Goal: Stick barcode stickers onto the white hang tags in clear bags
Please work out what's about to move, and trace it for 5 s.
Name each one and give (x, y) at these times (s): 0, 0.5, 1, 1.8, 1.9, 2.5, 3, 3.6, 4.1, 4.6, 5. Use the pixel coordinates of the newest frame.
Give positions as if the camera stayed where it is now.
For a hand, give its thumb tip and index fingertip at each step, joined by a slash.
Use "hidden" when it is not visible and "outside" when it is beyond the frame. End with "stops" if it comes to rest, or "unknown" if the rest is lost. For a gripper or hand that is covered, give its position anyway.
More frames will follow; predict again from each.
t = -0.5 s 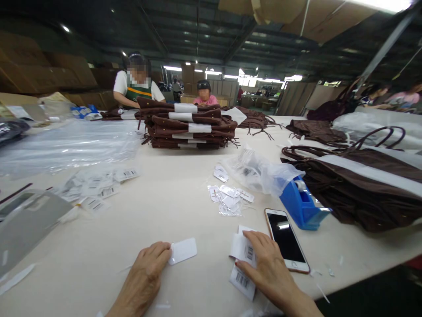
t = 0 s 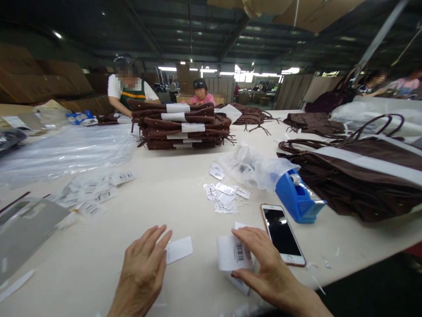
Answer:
curled barcode sticker strip: (235, 254) (217, 271) (214, 278) (216, 269) (217, 261) (222, 241) stops
barcode sticker: hidden hidden hidden (234, 251) (234, 260) (221, 275) (208, 272) (162, 281) (162, 285) (172, 277) (179, 249)
left hand: (165, 256)/(174, 236) (213, 282)/(213, 286) (214, 281)/(213, 284) (213, 266)/(211, 267) (217, 255)/(218, 255) (211, 252)/(211, 276) (200, 262)/(196, 278) (154, 278)/(152, 292) (155, 280)/(152, 294) (167, 269)/(165, 282) (157, 262)/(165, 255)
right hand: (239, 270)/(234, 234) (237, 281)/(214, 254) (214, 288)/(205, 272) (238, 260)/(237, 236) (238, 270)/(240, 237) (223, 287)/(228, 248) (211, 285)/(215, 253) outside/(191, 305) outside/(190, 306) (179, 266)/(180, 271) (184, 241)/(186, 248)

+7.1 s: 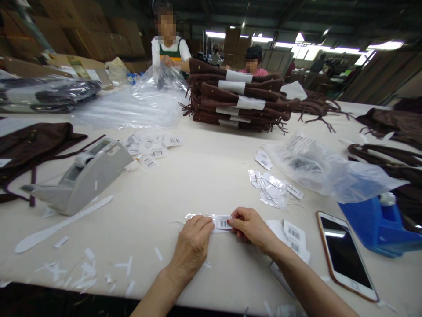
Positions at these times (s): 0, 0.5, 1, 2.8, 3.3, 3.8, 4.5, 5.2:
white hang tag in clear bag: (216, 223) (216, 222) (218, 223) hidden hidden (217, 224) (218, 225) (223, 231)
barcode sticker: (224, 223) (224, 224) (225, 225) hidden hidden hidden (225, 226) (228, 231)

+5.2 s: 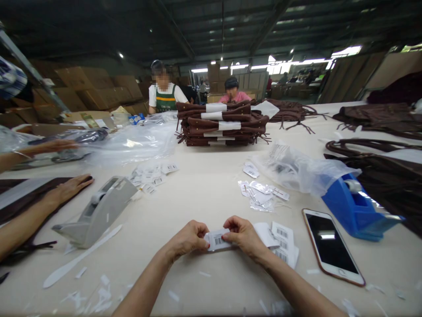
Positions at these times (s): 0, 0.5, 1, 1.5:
left hand: (210, 248)/(211, 243) (211, 251)/(211, 246) (212, 250)/(210, 245) (219, 245)/(219, 241)
right hand: (224, 237)/(225, 230) (219, 239)/(218, 240) (225, 244)/(221, 236) (225, 240)/(222, 232)

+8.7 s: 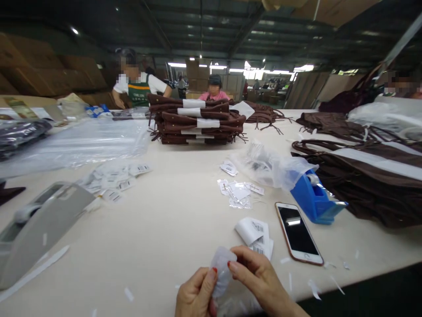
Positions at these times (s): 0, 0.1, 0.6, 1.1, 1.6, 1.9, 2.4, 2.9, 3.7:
white hang tag in clear bag: (222, 271) (220, 278) (188, 261) (188, 259) (191, 255) (186, 258) stops
curled barcode sticker strip: (249, 232) (249, 232) (249, 232) (249, 232) (246, 229) (249, 235) (246, 258) (245, 275) (244, 282)
left hand: (217, 270)/(221, 288) (215, 269)/(217, 291) (173, 258)/(164, 272) (163, 259)/(172, 246) (183, 268)/(189, 262) (212, 258)/(210, 237) (251, 266)/(251, 266) (252, 270)/(251, 273) (252, 274)/(250, 275)
right hand: (229, 265)/(225, 271) (225, 255)/(225, 266) (204, 247)/(207, 257) (204, 247)/(206, 256) (263, 241)/(248, 226) (264, 241)/(252, 236) (263, 267)/(254, 244) (250, 265)/(243, 262) (249, 260)/(243, 269)

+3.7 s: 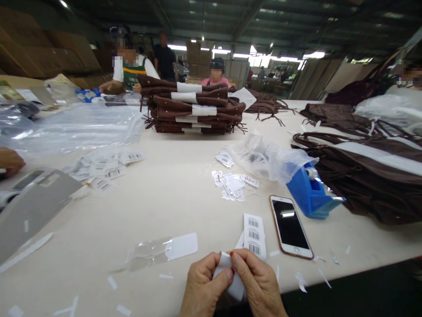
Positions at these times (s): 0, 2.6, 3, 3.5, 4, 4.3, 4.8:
barcode sticker: hidden (203, 314) (190, 261) (195, 259) (179, 247) stops
left hand: (236, 269)/(235, 270) (202, 290)/(196, 308) (184, 271)/(187, 265) (188, 293)/(192, 267) (164, 261)/(174, 252) stops
right hand: (234, 255)/(227, 263) outside/(215, 270) (217, 266)/(212, 265) (203, 257)/(204, 266) (184, 239)/(190, 248) stops

